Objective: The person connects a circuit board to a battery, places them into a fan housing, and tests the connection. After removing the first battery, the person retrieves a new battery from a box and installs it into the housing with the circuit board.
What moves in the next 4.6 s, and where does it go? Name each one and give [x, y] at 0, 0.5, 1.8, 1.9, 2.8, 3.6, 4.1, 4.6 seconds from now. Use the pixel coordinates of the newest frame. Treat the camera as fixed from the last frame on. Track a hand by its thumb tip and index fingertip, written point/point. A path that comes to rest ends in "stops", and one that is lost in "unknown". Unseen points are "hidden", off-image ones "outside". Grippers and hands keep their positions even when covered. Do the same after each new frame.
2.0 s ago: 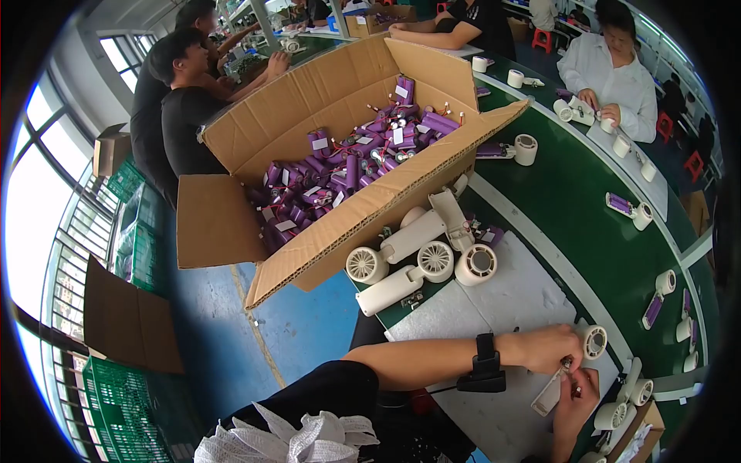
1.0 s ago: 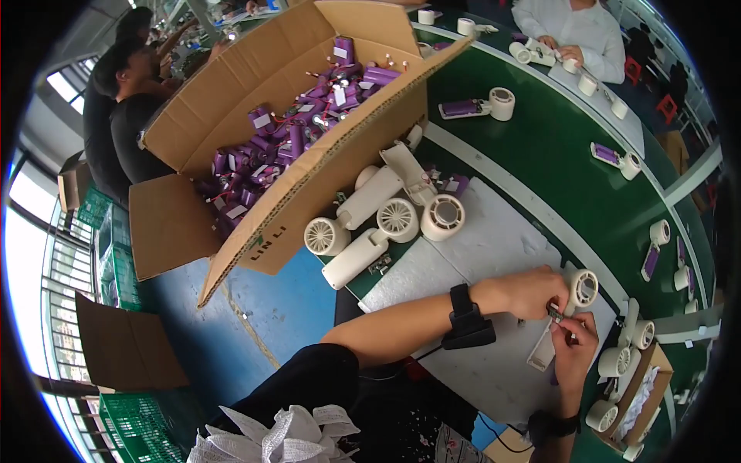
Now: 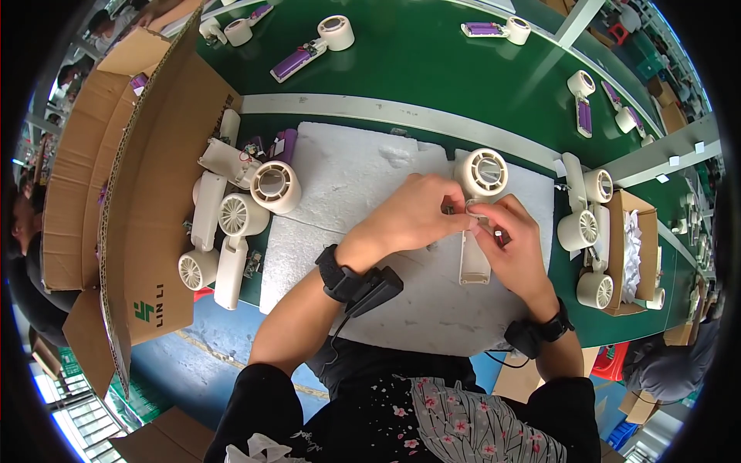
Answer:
small green circuit board: [459, 212] [466, 217] [485, 212] [485, 212] [463, 219] [471, 222] [475, 224] [461, 215]
purple battery pack: [499, 237] [502, 239] [512, 271] [512, 272] hidden hidden hidden hidden
left hand: [469, 229]/[457, 222] [474, 224]/[467, 214] [478, 229]/[483, 217] [478, 230]/[483, 218] [478, 239]/[471, 226] [482, 217]/[473, 224] [477, 224]/[475, 222] [459, 233]/[473, 215]
right hand: [477, 230]/[472, 207] [478, 230]/[477, 210] [482, 230]/[485, 221] [482, 231]/[484, 222] [486, 226]/[481, 219] [483, 226]/[486, 226] [478, 235]/[484, 234] [474, 239]/[473, 230]

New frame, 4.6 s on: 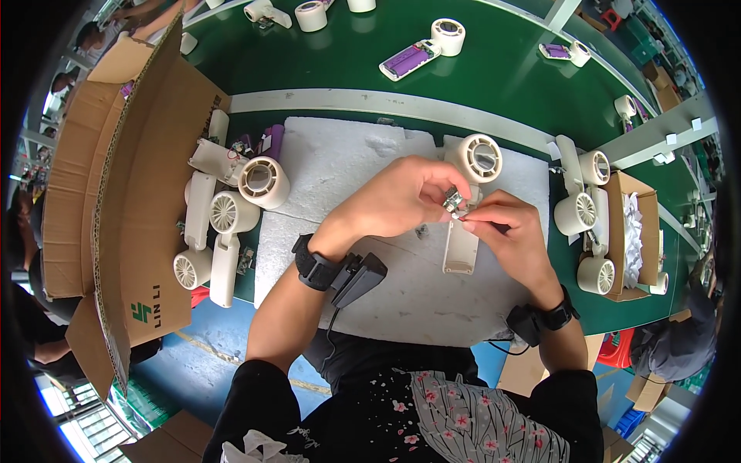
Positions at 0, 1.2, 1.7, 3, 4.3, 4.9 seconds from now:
small green circuit board: [453, 201] [465, 203] [481, 194] [494, 188] [468, 206] [469, 204]
purple battery pack: hidden hidden [498, 254] [503, 240] [499, 226] [500, 223]
left hand: [451, 220]/[465, 202] [460, 220]/[470, 196] [468, 216]/[480, 195] [473, 207]/[475, 196] [451, 216]/[468, 199] [452, 213]/[467, 196]
right hand: [468, 226]/[467, 217] [480, 216]/[480, 209] [487, 208]/[489, 199] [494, 194]/[491, 169] [478, 216]/[480, 200] [479, 213]/[480, 197]

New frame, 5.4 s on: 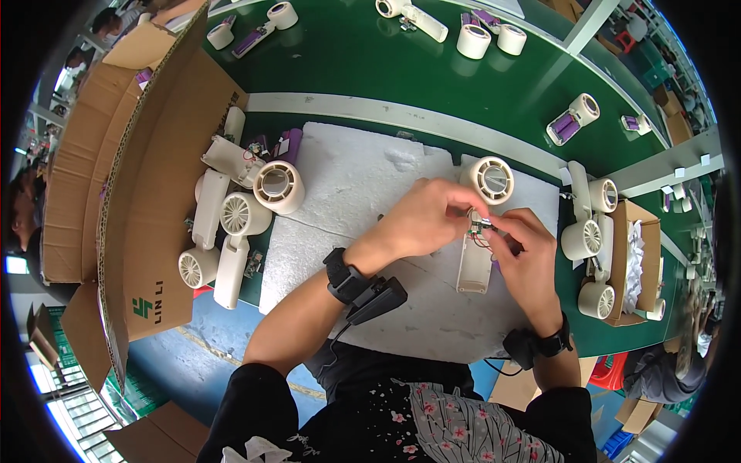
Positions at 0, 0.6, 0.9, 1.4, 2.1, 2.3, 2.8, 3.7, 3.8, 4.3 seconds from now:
purple battery pack: [501, 252] [509, 275] [509, 275] [509, 275] [509, 275] [509, 275] [509, 275] [509, 275] [509, 275] [513, 235]
left hand: [464, 226]/[480, 216] [463, 230]/[489, 221] [475, 231]/[490, 219] [478, 232]/[497, 195] [473, 229]/[498, 181] [473, 231]/[499, 183] [474, 231]/[494, 219] [474, 224]/[492, 217] [474, 225]/[492, 217] [469, 220]/[491, 210]
right hand: [489, 233]/[492, 219] [484, 235]/[495, 233] [484, 235]/[494, 235] [487, 223]/[485, 216] [485, 228]/[484, 223] [490, 231]/[491, 217] [487, 243]/[498, 223] [494, 250]/[498, 221] [496, 266]/[501, 232] [516, 245]/[523, 236]

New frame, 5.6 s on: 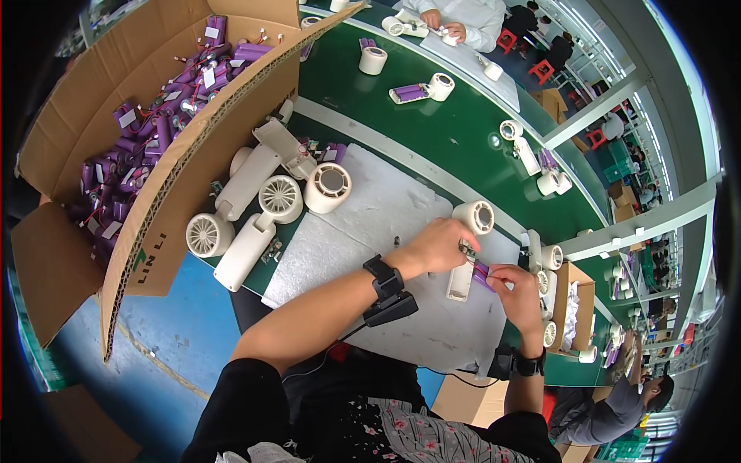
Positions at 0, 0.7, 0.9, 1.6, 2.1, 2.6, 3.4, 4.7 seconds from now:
purple battery pack: [486, 277] [486, 275] [484, 276] [492, 292] [467, 289] [461, 281] [464, 274] [464, 273]
left hand: [459, 257]/[475, 250] [455, 257]/[472, 248] [454, 259]/[471, 250] [457, 263]/[469, 250] [459, 257]/[470, 250] [460, 256]/[475, 250] [458, 271]/[471, 252] [454, 279]/[472, 253]
right hand: [492, 279]/[494, 276] [533, 281]/[542, 265] [474, 285]/[481, 260] [499, 323]/[478, 263] [463, 322]/[466, 266] [458, 311]/[463, 279] [457, 307]/[469, 282] [446, 307]/[460, 262]

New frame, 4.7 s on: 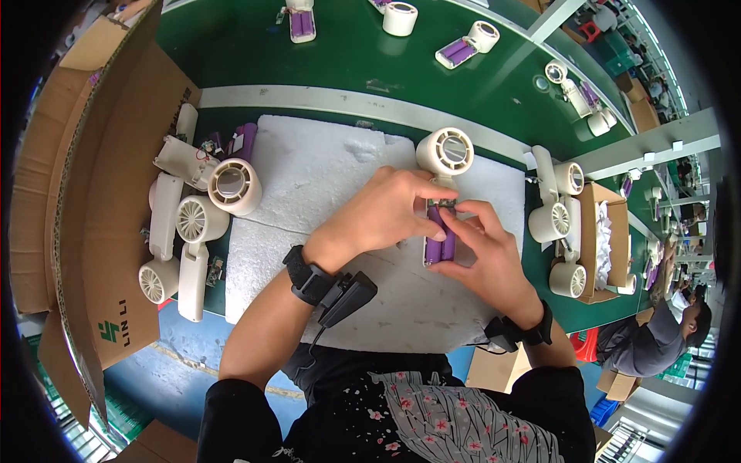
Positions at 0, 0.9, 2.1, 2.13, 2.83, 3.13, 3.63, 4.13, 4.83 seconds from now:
white fan housing: [442, 197] [515, 84] stops
purple battery pack: [440, 235] [521, 104] stops
white fan housing: [568, 88] [564, 103] [451, 208] [450, 213] [438, 214] [445, 202] [449, 198] [467, 203] [467, 203]
small green circuit board: hidden hidden hidden hidden hidden [444, 180] [422, 187] stops
purple battery pack: [242, 141] [242, 141] [242, 141] [242, 141] [291, 98] [492, 123] [490, 162] [491, 182] [453, 213]
left hand: [438, 236]/[456, 195] [405, 183]/[408, 170] [456, 193]/[457, 177] [456, 195]/[457, 179] [454, 199]/[447, 188] [453, 200]/[445, 187] [429, 207]/[430, 189] [414, 204]/[419, 183] [432, 200]/[420, 192]
right hand: [441, 267]/[442, 212] [559, 108]/[561, 108] [319, 127]/[287, 104] [307, 130]/[273, 111] [320, 109]/[307, 88] [497, 106]/[489, 97] [504, 158]/[497, 144] [483, 162]/[485, 150] [454, 185]/[450, 169]

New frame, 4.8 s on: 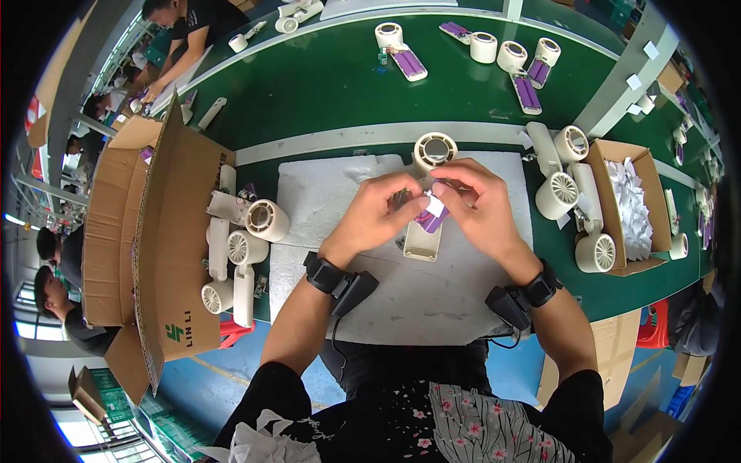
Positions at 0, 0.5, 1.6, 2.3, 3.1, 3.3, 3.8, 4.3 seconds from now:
small green circuit board: [408, 198] [402, 196] [410, 203] [423, 205] [424, 204] [426, 206] [423, 211] [419, 203]
purple battery pack: [434, 211] [441, 210] [462, 192] [456, 210] [452, 210] stops
left hand: [426, 205]/[415, 200] [422, 199]/[420, 201] [419, 217]/[425, 192] [422, 225]/[432, 202] [421, 216]/[432, 205] [427, 219]/[431, 208] [429, 194]/[429, 207] [419, 191]/[428, 192]
right hand: [440, 186]/[434, 173] [453, 185]/[448, 176] [453, 171]/[452, 170] [439, 214]/[438, 205] [446, 218]/[444, 205] [445, 216]/[441, 201] [443, 211]/[441, 200] [435, 202]/[439, 203]

